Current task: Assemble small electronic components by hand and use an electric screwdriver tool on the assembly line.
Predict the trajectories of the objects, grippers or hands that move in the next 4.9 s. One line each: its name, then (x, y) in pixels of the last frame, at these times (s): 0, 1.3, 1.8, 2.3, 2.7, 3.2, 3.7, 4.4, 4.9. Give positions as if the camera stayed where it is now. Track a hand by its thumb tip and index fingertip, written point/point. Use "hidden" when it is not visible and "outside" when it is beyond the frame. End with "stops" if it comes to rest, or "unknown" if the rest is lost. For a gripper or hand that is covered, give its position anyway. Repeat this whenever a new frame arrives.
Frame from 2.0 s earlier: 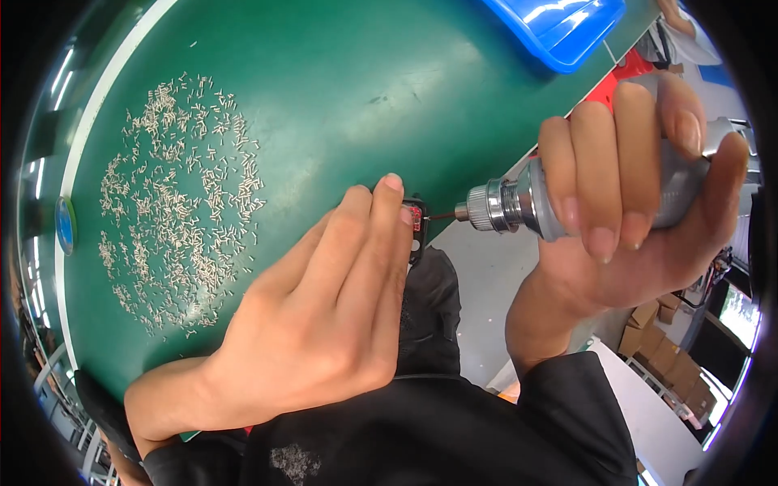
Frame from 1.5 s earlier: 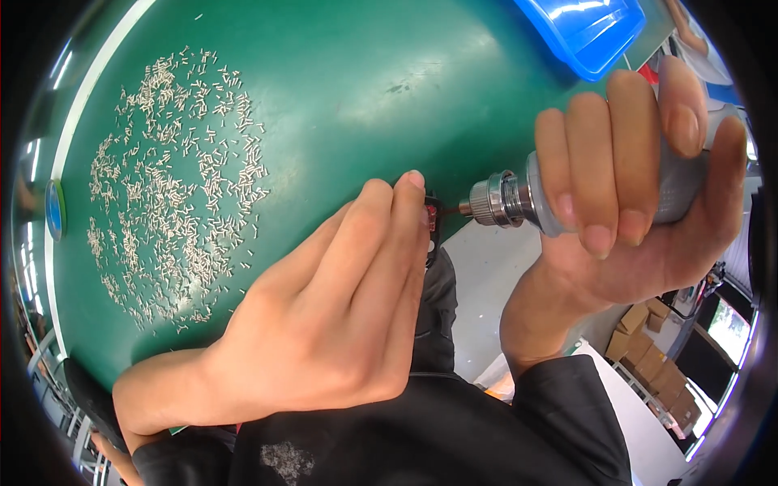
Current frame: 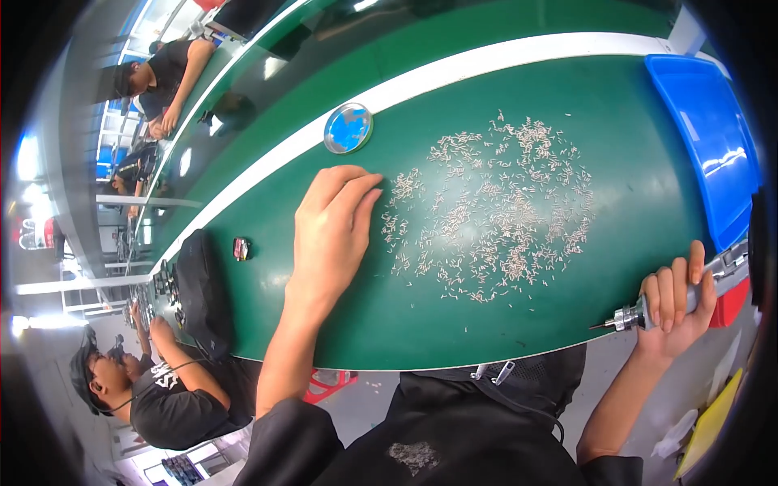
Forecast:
grey electric screwdriver: (669, 304) (666, 317) (662, 346) (655, 342) (657, 340) (684, 303) (692, 283) (700, 279) (684, 282)
small black and red electronic component: hidden hidden hidden hidden hidden hidden (652, 11) (643, 22) (628, 9)
tiny silver screw: (383, 180) (525, 308) (539, 362) (539, 353) (564, 348) hidden hidden hidden hidden
left hand: (368, 196)/(372, 176) (501, 319)/(518, 306) (529, 347)/(538, 342) (536, 339)/(535, 350) (543, 338)/(542, 343) (484, 301)/(479, 297) (600, 21)/(605, 12) (616, 20)/(622, 13) (614, 14)/(616, 5)
right hand: (709, 267)/(697, 277) (728, 287)/(711, 297) (735, 317)/(722, 318) (730, 317)/(716, 316) (726, 313)/(707, 319) (716, 279)/(702, 286) (695, 270)/(683, 271) (694, 276)/(680, 280) (683, 262)/(672, 265)

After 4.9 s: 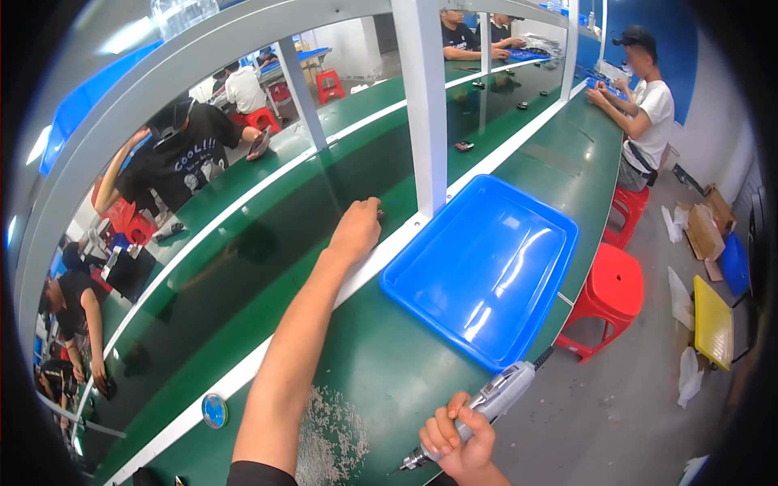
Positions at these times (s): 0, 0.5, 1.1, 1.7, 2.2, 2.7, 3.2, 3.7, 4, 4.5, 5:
grey electric screwdriver: (474, 416) (476, 425) (482, 463) (480, 461) (482, 461) (490, 461) (503, 438) (489, 437) (480, 440) (486, 443) (486, 418)
small black and red electronic component: (378, 211) (402, 396) (410, 422) (444, 449) (448, 450) (445, 455) (445, 457) (449, 458) (452, 458) (447, 457) (187, 464)
tiny silver screw: hidden (399, 480) outside hidden hidden hidden (446, 456) hidden hidden hidden hidden
left hand: (374, 220)/(375, 207) (385, 409)/(399, 392) (398, 418)/(409, 405) (423, 452)/(439, 437) (420, 460)/(440, 442) (420, 466)/(435, 449) (414, 466)/(432, 449) (419, 464)/(433, 449) (423, 465)/(433, 451) (421, 481)/(429, 460) (199, 475)/(187, 458)
right hand: (465, 406)/(453, 415) (480, 407)/(466, 418) (482, 452)/(468, 462) (476, 448)/(463, 460) (486, 445)/(471, 456) (493, 452)/(477, 456) (560, 402)/(514, 424) (534, 403)/(493, 424) (516, 411)/(487, 431) (512, 435)/(498, 429) (512, 388)/(500, 392)

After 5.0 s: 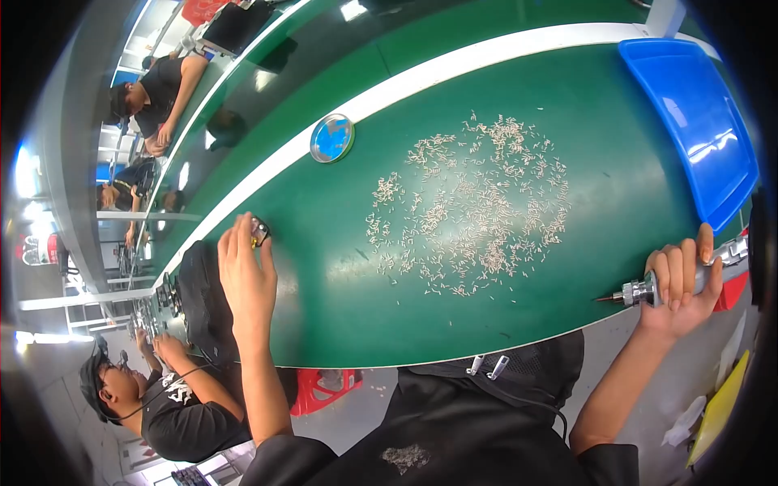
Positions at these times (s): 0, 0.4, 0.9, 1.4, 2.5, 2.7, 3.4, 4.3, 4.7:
grey electric screwdriver: (681, 278) (679, 285) (676, 289) (673, 283) (654, 336) (655, 326) (681, 274) (691, 274) (672, 328)
small black and red electronic component: (258, 231) (236, 229) stops
small black and red electronic component: hidden hidden hidden hidden hidden hidden outside (617, 58) (668, 250)
tiny silver screw: hidden (375, 189) (413, 228) (460, 278) (546, 340) (569, 334) (591, 288) (593, 323) (593, 340)
left hand: (270, 244)/(261, 218) (363, 204)/(367, 188) (362, 205)/(360, 197) (439, 288)/(451, 276) (538, 337)/(542, 338) (548, 340)/(548, 328) (529, 70)/(534, 58) (570, 71)/(588, 49) (589, 254)/(629, 234)
right hand: (719, 260)/(709, 256) (716, 263)/(706, 265) (719, 267)/(709, 268) (720, 259)/(705, 262) (724, 325)/(709, 313) (723, 309)/(706, 302) (698, 256)/(686, 256) (696, 275)/(683, 275) (688, 315)/(673, 316)

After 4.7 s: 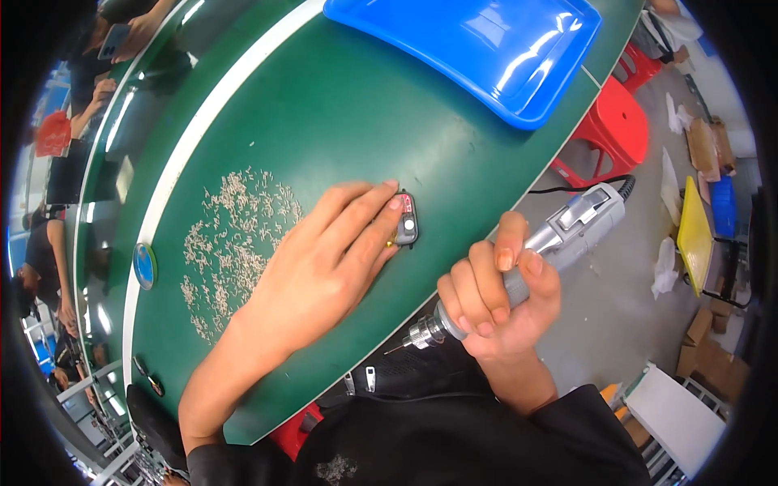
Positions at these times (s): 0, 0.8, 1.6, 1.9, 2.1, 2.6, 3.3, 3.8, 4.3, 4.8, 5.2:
grey electric screwdriver: (517, 277) (498, 289) (568, 228) (529, 212) (526, 210) (509, 212) (506, 214) (461, 242) (567, 189) (478, 218) (479, 229)
small black and red electronic component: (404, 220) (432, 261) (431, 264) (426, 264) (428, 265) (429, 266) (427, 270) (429, 270) (259, 341) (185, 366) (152, 376)
tiny silver screw: (387, 354) hidden (443, 261) hidden hidden hidden hidden hidden hidden hidden hidden
left hand: (374, 247)/(400, 203) (401, 264)/(417, 240) (397, 280)/(414, 252) (397, 280)/(410, 255) (397, 291)/(411, 260) (393, 297)/(410, 257) (397, 297)/(412, 262) (399, 296)/(416, 262) (378, 341)/(372, 307) (169, 366)/(151, 350) (183, 286)/(180, 277)
right hand: (537, 248)/(508, 265) (482, 269)/(465, 276) (655, 158)/(631, 175) (612, 135)/(560, 155) (602, 135)/(550, 155) (585, 125)/(524, 160) (585, 131)/(519, 159) (511, 170)/(443, 220) (640, 150)/(583, 123) (510, 147)/(490, 163) (516, 157)/(499, 174)

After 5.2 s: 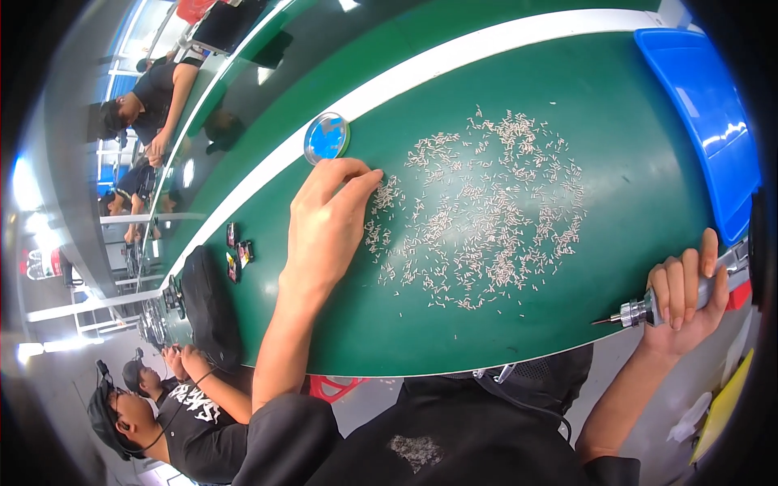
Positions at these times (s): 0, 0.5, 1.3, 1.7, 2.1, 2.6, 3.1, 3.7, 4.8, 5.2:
grey electric screwdriver: (681, 298) (686, 309) (683, 356) (679, 356) (674, 365) (701, 322) (694, 279) (711, 273) (668, 348) (675, 348)
small black and red electronic component: hidden hidden hidden hidden hidden hidden hidden outside (687, 291) (688, 307)
tiny silver screw: (383, 175) (445, 236) (564, 376) (566, 368) (571, 361) (588, 328) (601, 299) hidden (590, 386) hidden
left hand: (371, 185)/(376, 174) (359, 201)/(361, 195) (539, 358)/(544, 350) (551, 366)/(560, 369) (550, 354)/(552, 355) (497, 326)/(482, 297) (577, 25)/(582, 12) outside (623, 272)/(660, 261) (623, 295)/(654, 278)

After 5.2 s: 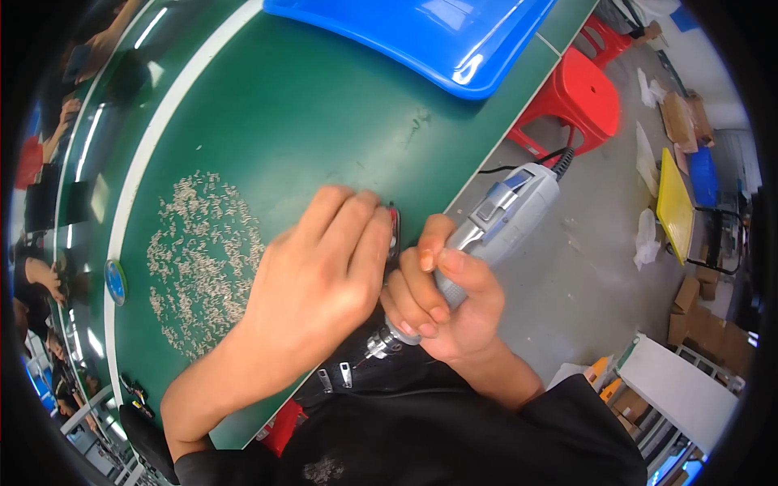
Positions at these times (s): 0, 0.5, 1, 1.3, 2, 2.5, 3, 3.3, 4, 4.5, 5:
grey electric screwdriver: (468, 265) (473, 257) (540, 213) (520, 186) (471, 191) (471, 165) (442, 178) (440, 190) (441, 210) (412, 253) (405, 302)
small black and red electronic component: (393, 231) (396, 240) (396, 252) (404, 252) (408, 253) (405, 235) (170, 361) (154, 409) stops
tiny silver screw: hidden hidden hidden hidden hidden hidden hidden hidden (153, 309) (286, 353) (296, 369)
left hand: (361, 255)/(377, 215) (363, 268)/(380, 230) (364, 275)/(377, 237) (362, 269)/(376, 237) (359, 275)/(373, 239) (372, 291)/(381, 247) (173, 382)/(148, 357) (153, 346)/(140, 332) (153, 324)/(147, 314) (274, 356)/(264, 350) (290, 367)/(304, 360)
right hand: (448, 250)/(433, 263) (455, 251)/(438, 258) (641, 170)/(570, 179) (641, 107)/(538, 110) (567, 72)/(486, 127) (511, 93)/(470, 135) (471, 93)/(442, 114) (460, 117)/(437, 139) (465, 131)/(449, 160) (473, 129)/(423, 171) (525, 207)/(419, 222)

